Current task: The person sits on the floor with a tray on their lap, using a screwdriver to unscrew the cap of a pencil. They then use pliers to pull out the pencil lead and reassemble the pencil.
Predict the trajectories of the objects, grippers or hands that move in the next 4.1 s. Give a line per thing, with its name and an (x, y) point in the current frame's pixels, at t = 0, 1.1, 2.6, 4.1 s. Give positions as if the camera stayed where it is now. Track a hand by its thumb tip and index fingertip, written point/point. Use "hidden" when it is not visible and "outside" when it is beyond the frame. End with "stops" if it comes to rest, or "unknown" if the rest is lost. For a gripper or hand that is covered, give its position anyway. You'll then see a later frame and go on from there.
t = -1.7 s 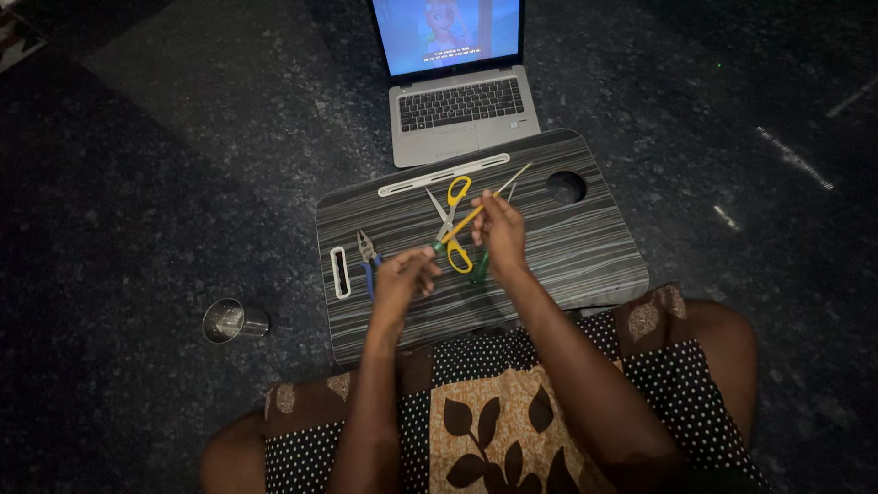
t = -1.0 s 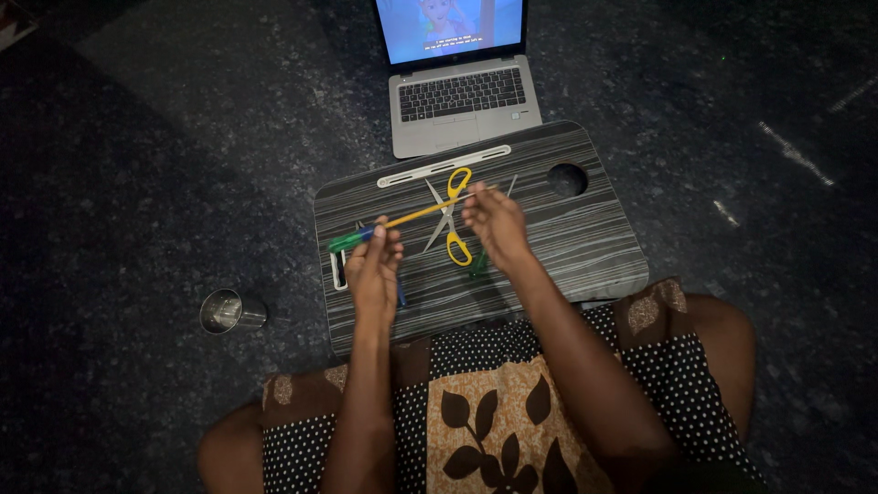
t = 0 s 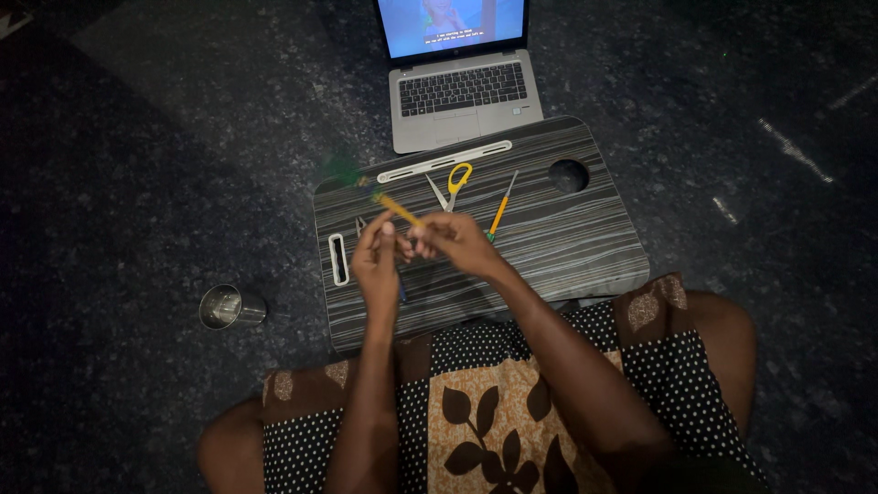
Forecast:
long screwdriver with green and blue handle and yellow shaft: (401, 211) (442, 216) (354, 237) (382, 220)
left hand: (389, 228)/(395, 215) (447, 252)/(448, 245) (349, 225)/(357, 213) (373, 221)/(383, 205)
right hand: (419, 234)/(411, 234) (453, 195)/(464, 167) (422, 270)/(426, 274) (428, 231)/(428, 223)

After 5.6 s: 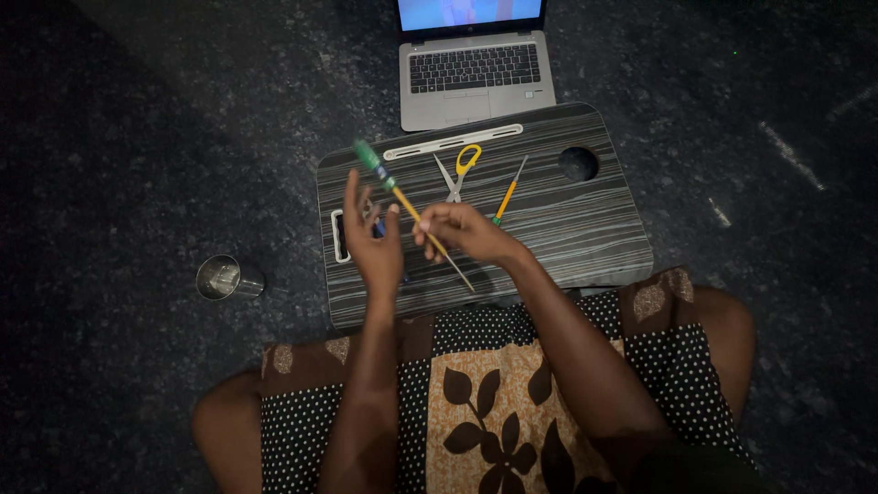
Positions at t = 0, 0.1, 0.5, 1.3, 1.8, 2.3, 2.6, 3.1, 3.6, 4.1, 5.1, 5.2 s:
long screwdriver with green and blue handle and yellow shaft: (414, 214) (417, 189) (450, 169) (465, 190) (460, 188) (444, 192) (442, 193) (444, 191) (440, 195) (428, 301) (443, 336) (448, 280)
left hand: (393, 207)/(359, 176) (390, 203)/(368, 177) (440, 226)/(449, 224) (415, 215)/(410, 208) (396, 206)/(390, 199) (378, 203)/(370, 196) (376, 202)/(376, 200) (377, 202)/(377, 200) (371, 209)/(371, 208) (275, 354)/(264, 339) (279, 383)/(257, 356) (305, 306)/(289, 286)
right hand: (423, 225)/(417, 236) (427, 210)/(415, 213) (444, 188)/(441, 177) (508, 151)/(507, 154) (527, 152)/(516, 163) (513, 158)/(504, 171) (513, 159)/(503, 173) (515, 159)/(504, 172) (512, 160)/(501, 176) (600, 245)/(576, 243) (569, 335)/(590, 306) (551, 284)/(573, 259)

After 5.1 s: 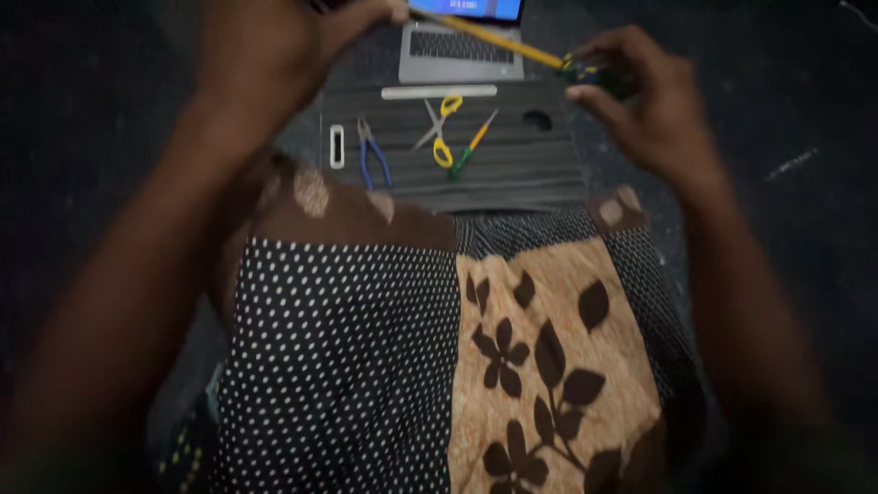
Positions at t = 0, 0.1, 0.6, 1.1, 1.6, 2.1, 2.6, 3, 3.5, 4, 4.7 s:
long screwdriver with green and blue handle and yellow shaft: (494, 38) (490, 36) (468, 81) (462, 90) (462, 93) (477, 81) stops
left hand: (386, 15)/(370, 1) (396, 4)/outside (407, 80)/(398, 92) (405, 89)/(397, 98) (398, 98)/(400, 99) (412, 81)/(413, 83) (412, 72)/(408, 92) (416, 72)/(406, 94) (414, 74)/(404, 97) (407, 74)/(399, 98) (415, 82)/(408, 96)
right hand: (571, 95)/(590, 59) (556, 80)/(574, 57) (535, 59)/(523, 79) (530, 73)/(517, 91) (527, 85)/(523, 82) (542, 71)/(537, 82) (540, 64)/(540, 98) (539, 75)/(538, 106) (541, 73)/(536, 103) (544, 58)/(536, 91) (536, 65)/(534, 78)

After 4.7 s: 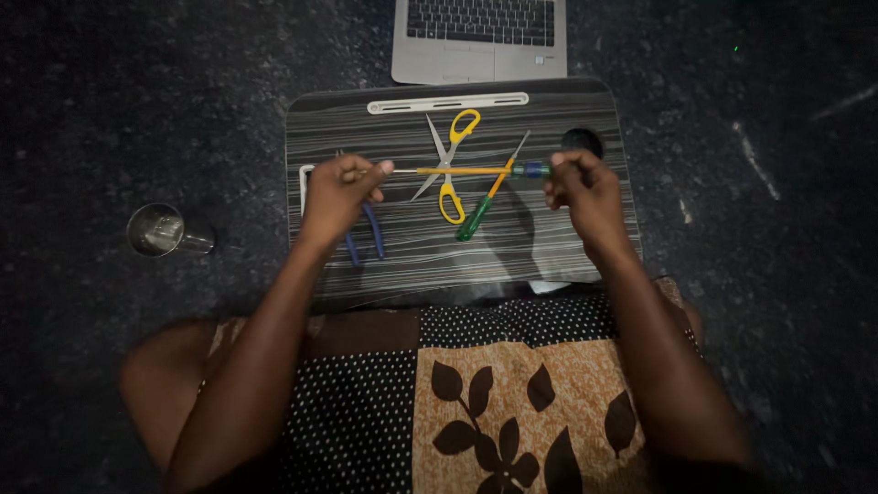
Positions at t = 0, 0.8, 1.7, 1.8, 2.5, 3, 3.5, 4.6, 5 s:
left hand: (390, 168)/(382, 183) (387, 158)/(381, 182) (389, 159)/(376, 192) (389, 159)/(377, 191) (378, 152)/(379, 186) (377, 150)/(376, 188) (376, 153)/(384, 168) (372, 145)/(366, 187) (373, 145)/(371, 187)
right hand: (554, 158)/(549, 169) (559, 156)/(556, 172) (566, 149)/(562, 169) (568, 147)/(563, 172) (577, 144)/(569, 169) (574, 145)/(569, 170) (556, 158)/(556, 150) (585, 142)/(568, 182) (578, 144)/(566, 180)

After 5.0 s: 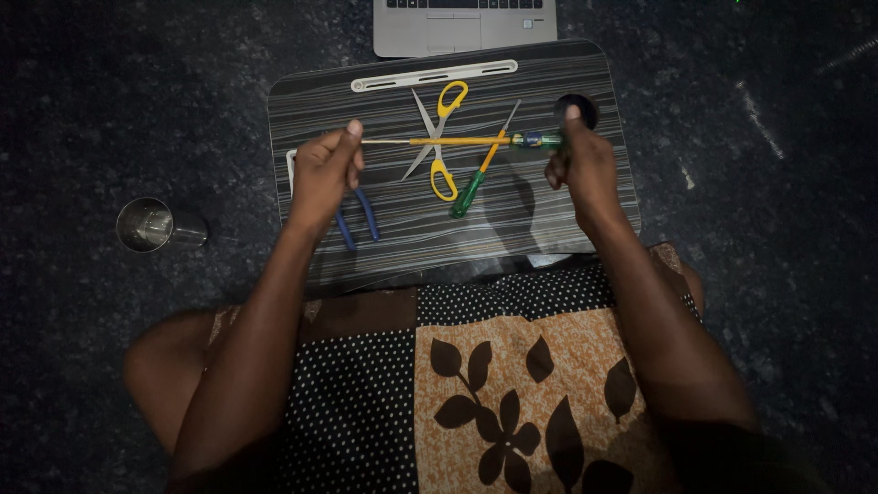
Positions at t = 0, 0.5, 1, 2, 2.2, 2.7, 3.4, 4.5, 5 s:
left hand: (356, 124)/(358, 169) (360, 129)/(367, 156) (360, 129)/(367, 152) (360, 128)/(366, 152) (359, 128)/(366, 151) (353, 126)/(361, 145) (354, 122)/(360, 147) (345, 125)/(356, 143) (346, 126)/(360, 138)
right hand: (573, 112)/(562, 152) (558, 121)/(549, 137) (556, 124)/(548, 132) (554, 124)/(546, 132) (552, 124)/(545, 132) (544, 131)/(544, 122) (553, 120)/(546, 129) (561, 115)/(554, 136) (549, 126)/(548, 116)

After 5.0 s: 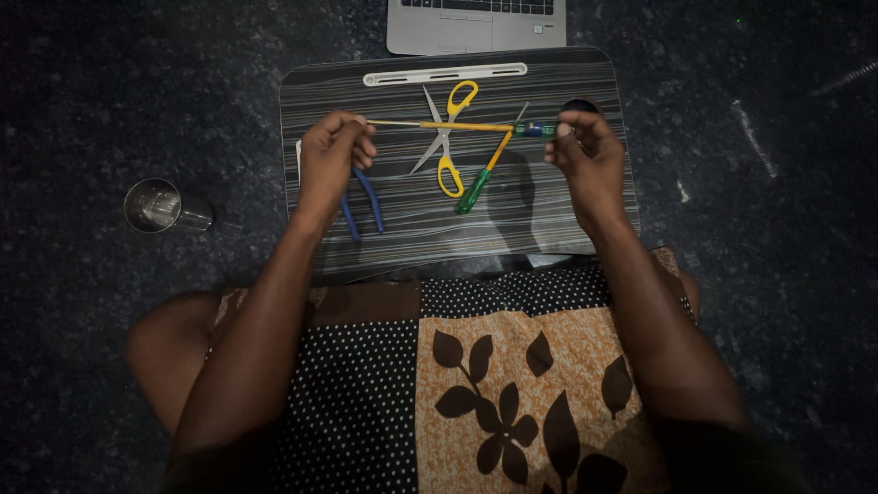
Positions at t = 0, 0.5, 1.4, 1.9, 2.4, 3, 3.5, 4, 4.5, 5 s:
long screwdriver with green and blue handle and yellow shaft: (468, 126) (465, 127) (472, 131) (465, 133) (468, 132) (463, 142) (458, 144) stops
left hand: (359, 119)/(373, 131) (355, 123)/(370, 127) (368, 123)/(376, 142) (355, 116)/(360, 138) (359, 116)/(362, 147) (358, 110)/(357, 153) (356, 112)/(359, 151) stops
right hand: (558, 128)/(558, 119) (557, 129)/(560, 115) (586, 108)/(580, 138) (552, 126)/(553, 147) (553, 125)/(552, 137) (556, 123)/(556, 166) (527, 143)/(533, 155) (526, 143)/(529, 155) (525, 143)/(529, 156) (510, 163)/(523, 155)

